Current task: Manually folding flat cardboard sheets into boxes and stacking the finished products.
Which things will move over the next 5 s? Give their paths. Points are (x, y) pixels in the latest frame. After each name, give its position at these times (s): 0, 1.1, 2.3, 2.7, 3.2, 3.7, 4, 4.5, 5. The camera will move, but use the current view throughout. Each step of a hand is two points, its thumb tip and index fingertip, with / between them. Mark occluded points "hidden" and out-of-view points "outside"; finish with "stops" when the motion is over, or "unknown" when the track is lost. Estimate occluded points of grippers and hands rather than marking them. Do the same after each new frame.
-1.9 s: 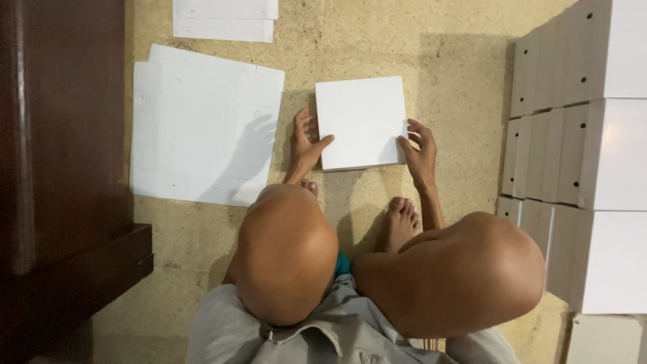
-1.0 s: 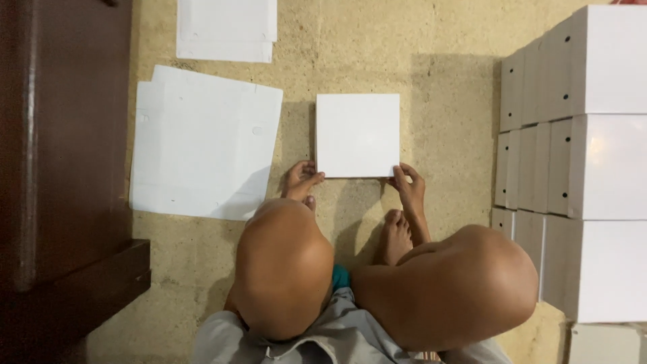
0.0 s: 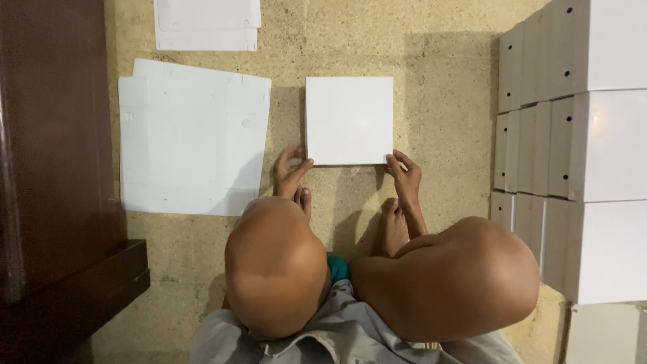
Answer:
white assembled cardboard box: (349, 120) (411, 89) outside outside outside stops
white and grey cardboard box blank: (194, 142) (194, 142) (194, 142) (194, 142) (194, 142) (194, 142) (194, 142) (194, 142) (170, 124)
left hand: (303, 157)/(296, 148) (363, 87)/(358, 72) outside outside outside (246, 44)/(241, 20) (187, 75)/(177, 56) (225, 168)/(189, 165) (206, 177)/(183, 192)
right hand: (390, 156)/(393, 153) (446, 151)/(440, 140) outside outside outside (459, 45)/(456, 24) (313, 17)/(302, 5) (271, 37)/(268, 29) (244, 98)/(236, 63)

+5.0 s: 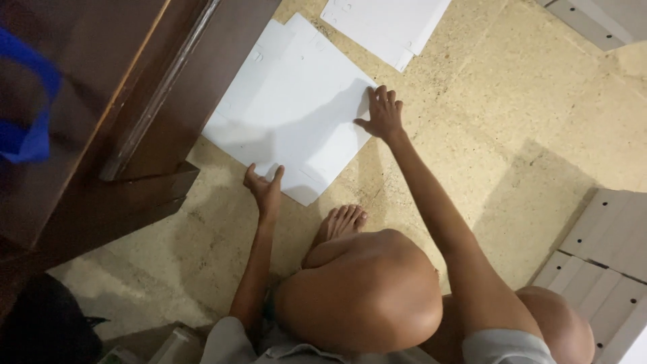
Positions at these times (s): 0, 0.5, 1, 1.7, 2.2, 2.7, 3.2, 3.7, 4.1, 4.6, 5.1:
white and grey cardboard box blank: (291, 111) (295, 121) (301, 129) (397, 111) outside (503, 187) (499, 180) (497, 177) (516, 186) (497, 175) (499, 175)
flat white cardboard sheet: hidden (369, 188) (369, 188) (369, 188) (369, 188) (369, 188) (344, 139) (332, 118) stops
left hand: (284, 168)/(255, 164) (272, 169)/(251, 175) (269, 180)/(258, 166) (381, 177)/(349, 143) (542, 206)/(592, 208) (418, 216)/(444, 192) (388, 162)/(406, 149) (498, 88)/(533, 58) (446, 157)/(441, 122) (429, 167)/(435, 136) (450, 183)/(460, 164)
right hand: (357, 122)/(371, 91) (359, 107)/(369, 95) (365, 84)/(369, 72) (476, 132)/(486, 118) outside/(641, 167) (546, 239)/(524, 233) (510, 241)/(522, 231) (500, 244)/(535, 244) (513, 242)/(530, 242) (495, 232)/(520, 232) (491, 216)/(508, 208)

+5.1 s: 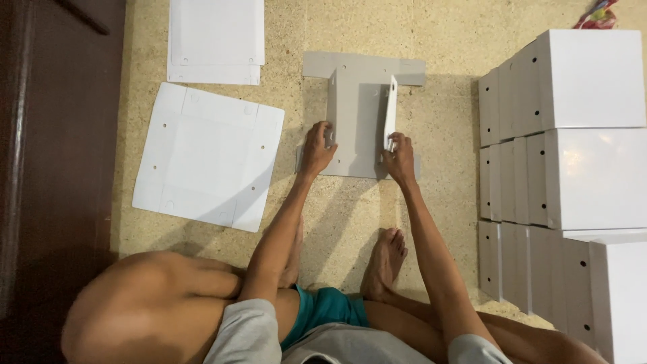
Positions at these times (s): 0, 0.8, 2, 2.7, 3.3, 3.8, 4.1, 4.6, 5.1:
left hand: (336, 145)/(330, 126) (317, 157)/(301, 146) (338, 155)/(329, 144) (331, 135)/(328, 128) (334, 145)/(326, 130) (323, 136)/(320, 136) (322, 143)/(319, 137) (326, 146)/(323, 141) (328, 144)/(323, 140)
right hand: (386, 149)/(392, 135) (406, 163)/(417, 159) (399, 156)/(402, 154) (403, 144)/(405, 145) (387, 139)/(400, 123) (327, 151)/(328, 141) (330, 154)/(330, 145) stops

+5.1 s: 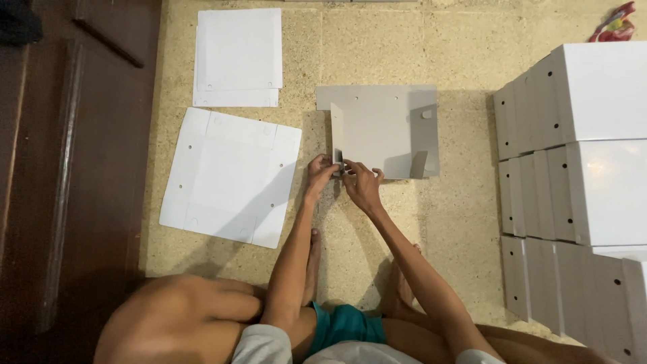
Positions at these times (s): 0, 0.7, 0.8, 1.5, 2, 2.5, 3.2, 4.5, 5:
white and grey cardboard box blank: (379, 132) (378, 132) (378, 132) (376, 131) (378, 131) (379, 132) (376, 128) (366, 136) (368, 137)
left hand: (341, 165)/(337, 161) (344, 168)/(340, 162) (344, 168)/(340, 161) (343, 167)/(337, 156) (343, 161)/(336, 156) (346, 160)/(336, 159) (338, 159)/(339, 138) (356, 171)/(359, 175) (357, 169)/(360, 174)
right hand: (346, 176)/(345, 162) (348, 177)/(344, 164) (348, 176)/(344, 164) (348, 173)/(344, 163) (345, 174)/(343, 159) (337, 171)/(346, 163) (385, 185)/(378, 184) (393, 184)/(389, 181) (395, 183)/(392, 180)

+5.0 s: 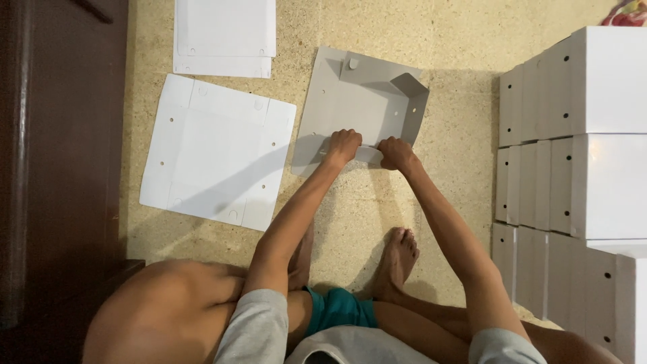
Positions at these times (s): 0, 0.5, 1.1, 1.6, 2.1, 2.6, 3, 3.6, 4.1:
white and grey cardboard box blank: (364, 109) (382, 119) (413, 123) (380, 121) (360, 117) (360, 117) (360, 116) (356, 115) (353, 109)
left hand: (351, 143)/(354, 148) (377, 141)/(389, 126) (391, 141)/(398, 126) (392, 175)/(398, 146) (375, 171)/(384, 144) (376, 161)/(375, 165) (374, 162)/(372, 167) (387, 161)/(382, 150) (379, 157)/(376, 151)
right hand: (390, 159)/(387, 156) (372, 179)/(378, 168) (402, 144)/(405, 126) (413, 164)/(424, 152) (397, 165)/(403, 149) (396, 165)/(401, 150) (394, 163)/(399, 150) (387, 164)/(391, 156) (382, 163)/(388, 156)

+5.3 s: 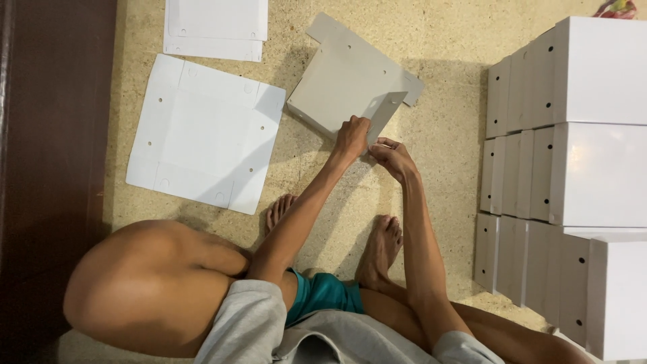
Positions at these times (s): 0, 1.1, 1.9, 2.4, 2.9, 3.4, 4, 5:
white and grey cardboard box blank: (351, 87) (355, 76) (358, 78) (357, 75) (357, 75) (357, 76) (357, 75) (357, 91)
left hand: (362, 136)/(363, 136) (358, 125)/(360, 127) (370, 123)/(362, 126) (359, 128)/(359, 126) (357, 128)/(358, 124) (362, 134)/(359, 126) (364, 137)/(360, 129) (348, 144)/(349, 141)
right hand: (372, 149)/(374, 143) (363, 142)/(365, 135) (363, 142)/(364, 136) (362, 141)/(364, 135) (362, 141)/(364, 136) (361, 143)/(363, 136) (361, 138)/(361, 133) (374, 141)/(376, 127)

